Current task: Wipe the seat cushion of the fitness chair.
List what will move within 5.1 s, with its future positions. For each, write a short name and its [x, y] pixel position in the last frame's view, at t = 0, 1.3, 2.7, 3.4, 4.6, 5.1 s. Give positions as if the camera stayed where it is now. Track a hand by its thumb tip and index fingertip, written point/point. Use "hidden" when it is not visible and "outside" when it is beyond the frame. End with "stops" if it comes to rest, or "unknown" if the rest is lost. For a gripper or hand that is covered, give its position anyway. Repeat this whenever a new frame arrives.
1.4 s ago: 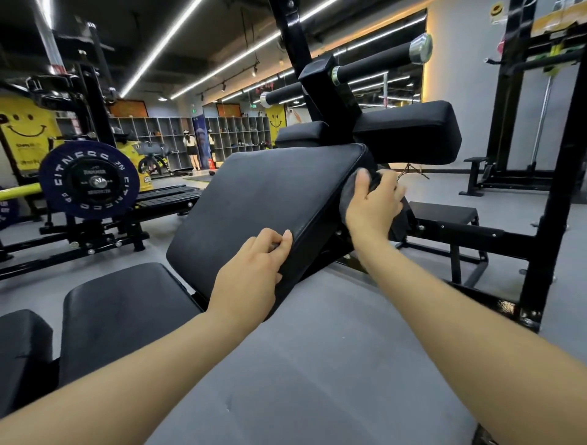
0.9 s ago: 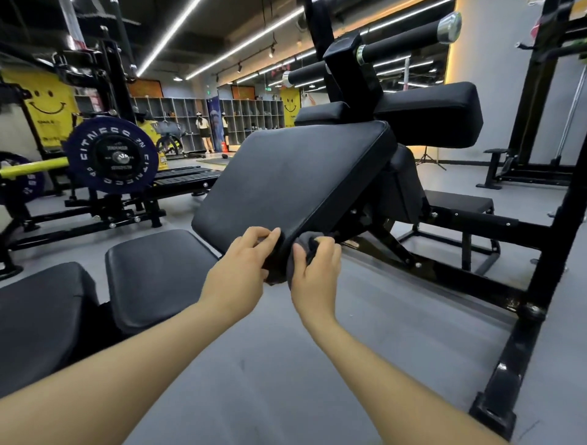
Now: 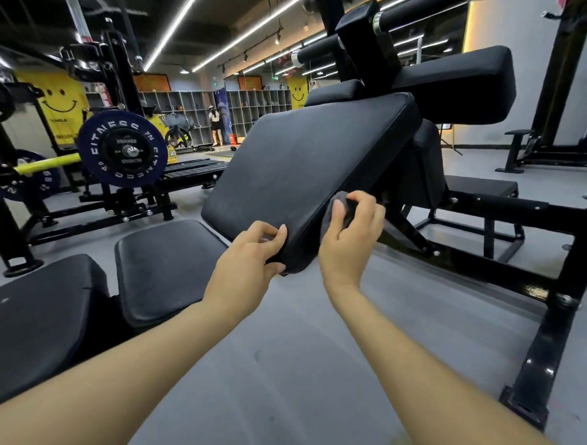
dark grey and purple cleaning cloth: [338, 214] [264, 284] [249, 310] [203, 312] [201, 318] [168, 342]
left hand: [283, 256]/[288, 220] [232, 268]/[239, 254] [176, 286]/[186, 280] [176, 289]/[187, 284] stops
right hand: [340, 200]/[343, 198] [255, 285]/[263, 282] [269, 294]/[270, 297] [223, 298]/[237, 301] [218, 295]/[224, 301] [177, 322]/[184, 326]

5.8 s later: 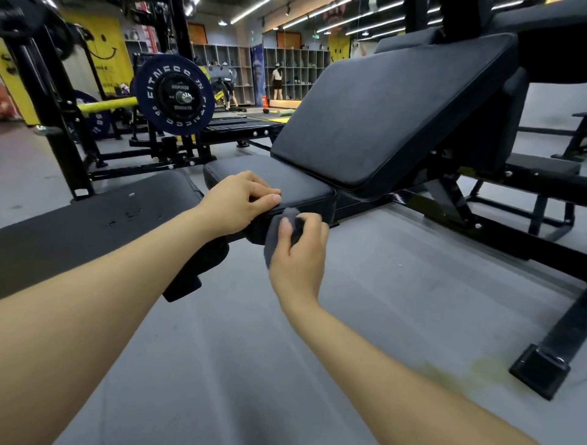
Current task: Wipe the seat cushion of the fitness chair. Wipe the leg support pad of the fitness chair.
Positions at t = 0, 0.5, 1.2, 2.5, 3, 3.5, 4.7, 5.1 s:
dark grey and purple cleaning cloth: [283, 233] [289, 215] [260, 236] [281, 161] [137, 206] [158, 203] [166, 175] [177, 174]
left hand: [280, 194]/[283, 191] [221, 206]/[224, 196] [213, 215]/[217, 209] [190, 204]/[203, 213] [77, 196]/[82, 188] [156, 181]/[149, 188] [176, 169]/[161, 164] [181, 169]/[171, 162]
right hand: [288, 215]/[294, 218] [297, 205]/[303, 209] [271, 234]/[258, 233] [282, 157]/[285, 146] [85, 186]/[129, 169] [188, 162]/[192, 167] [206, 162]/[208, 159] [207, 161]/[209, 161]

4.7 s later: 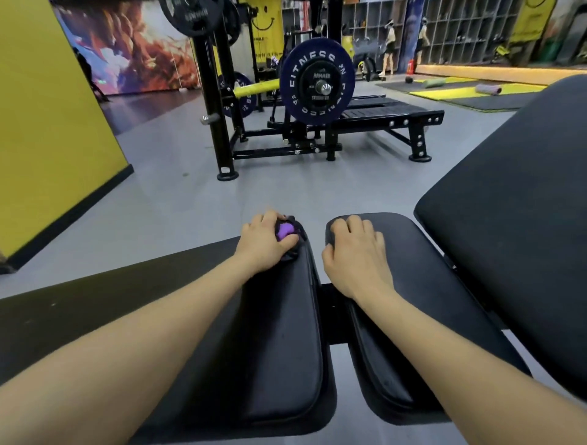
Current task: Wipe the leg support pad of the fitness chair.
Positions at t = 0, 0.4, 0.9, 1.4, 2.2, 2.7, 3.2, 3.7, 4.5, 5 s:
dark grey and purple cleaning cloth: [286, 235] [297, 229] [289, 254] [289, 294] [306, 238] [309, 257] [313, 312] [316, 338] [291, 309] [279, 312]
left hand: [297, 232]/[284, 218] [302, 227]/[294, 212] [301, 241]/[292, 228] [303, 281]/[305, 262] [315, 228]/[308, 220] [319, 246]/[313, 236] [325, 299]/[316, 282] [326, 324]/[318, 308] [301, 296]/[290, 282] [287, 299]/[282, 284]
right hand: [332, 239]/[335, 230] [332, 238]/[335, 233] [331, 237]/[333, 233] [333, 237]/[334, 230] [335, 235]/[336, 230] [336, 235]/[337, 228] [351, 233]/[347, 225] [377, 292]/[377, 280] [385, 297]/[381, 283] [384, 298]/[379, 287]

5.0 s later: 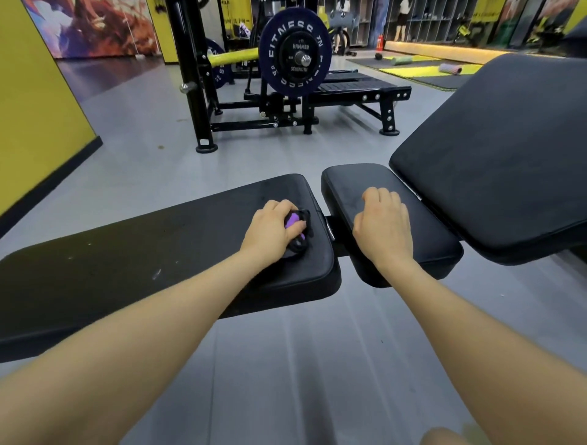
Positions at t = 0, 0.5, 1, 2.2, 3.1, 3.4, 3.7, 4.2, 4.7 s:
dark grey and purple cleaning cloth: [294, 229] [286, 239] [282, 214] [267, 201] [256, 199] [261, 217] [262, 218] [275, 260] [293, 255]
left hand: [302, 218]/[295, 210] [291, 230]/[291, 218] [285, 205]/[283, 196] [271, 196]/[268, 193] [260, 194]/[255, 188] [265, 207]/[261, 200] [266, 213]/[264, 202] [280, 254]/[282, 239] [300, 244]/[296, 229]
right hand: [372, 211]/[368, 205] [317, 205]/[315, 205] [325, 209]/[319, 208] [315, 209]/[316, 203] [315, 206]/[315, 203] [317, 208]/[315, 210] [317, 207]/[317, 200] stops

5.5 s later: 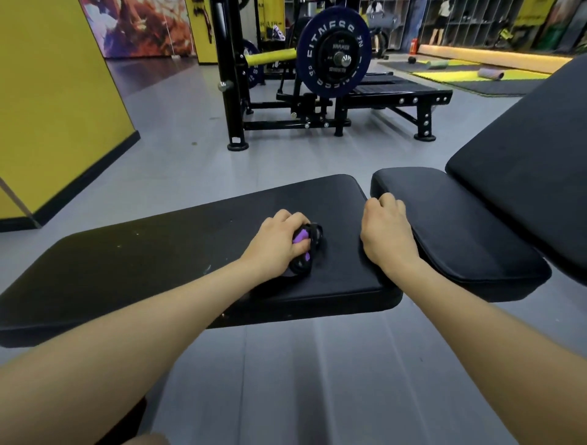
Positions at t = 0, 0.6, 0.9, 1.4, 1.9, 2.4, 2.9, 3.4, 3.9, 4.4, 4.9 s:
dark grey and purple cleaning cloth: [303, 246] [297, 228] [303, 195] [286, 199] [268, 213] [246, 227] [249, 210] [253, 206] [248, 199] [262, 211] [276, 247]
left hand: [307, 236]/[308, 224] [302, 217]/[304, 207] [302, 184]/[300, 179] [287, 189]/[286, 184] [269, 201]/[269, 194] [253, 215]/[250, 208] [252, 199]/[246, 194] [255, 195]/[249, 189] [247, 191]/[241, 187] [261, 199]/[258, 192] [282, 233]/[284, 220]
right hand: [381, 218]/[370, 217] [364, 209]/[369, 211] [346, 203]/[353, 204] [334, 195]/[332, 191] [321, 197]/[314, 194] [298, 203]/[290, 201] [291, 204]/[284, 200] [292, 208]/[285, 202] [288, 208]/[284, 202] [300, 212]/[295, 209] [303, 227]/[299, 222]

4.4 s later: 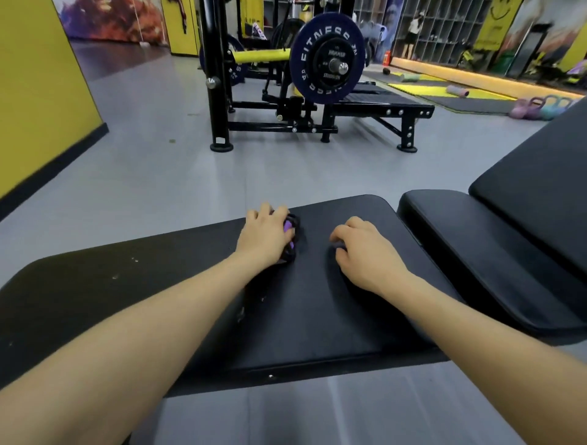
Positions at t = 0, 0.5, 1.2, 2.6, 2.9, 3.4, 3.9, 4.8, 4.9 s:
dark grey and purple cleaning cloth: [288, 235] [316, 283] [304, 253] [320, 327] [344, 282] [281, 313] [278, 283] [268, 265] [260, 242]
left hand: [289, 222]/[282, 212] [325, 267]/[323, 251] [308, 240]/[302, 229] [327, 314]/[317, 300] [348, 272]/[335, 258] [285, 302]/[274, 293] [282, 276]/[268, 264] [271, 257]/[261, 246] [260, 234]/[250, 226]
right hand: [342, 241]/[332, 236] [349, 260]/[340, 253] [349, 260]/[345, 255] [367, 283]/[356, 272] [390, 284]/[378, 271] [384, 292]/[370, 279] [366, 293]/[356, 276] [305, 252]/[294, 247] [305, 250]/[292, 250]

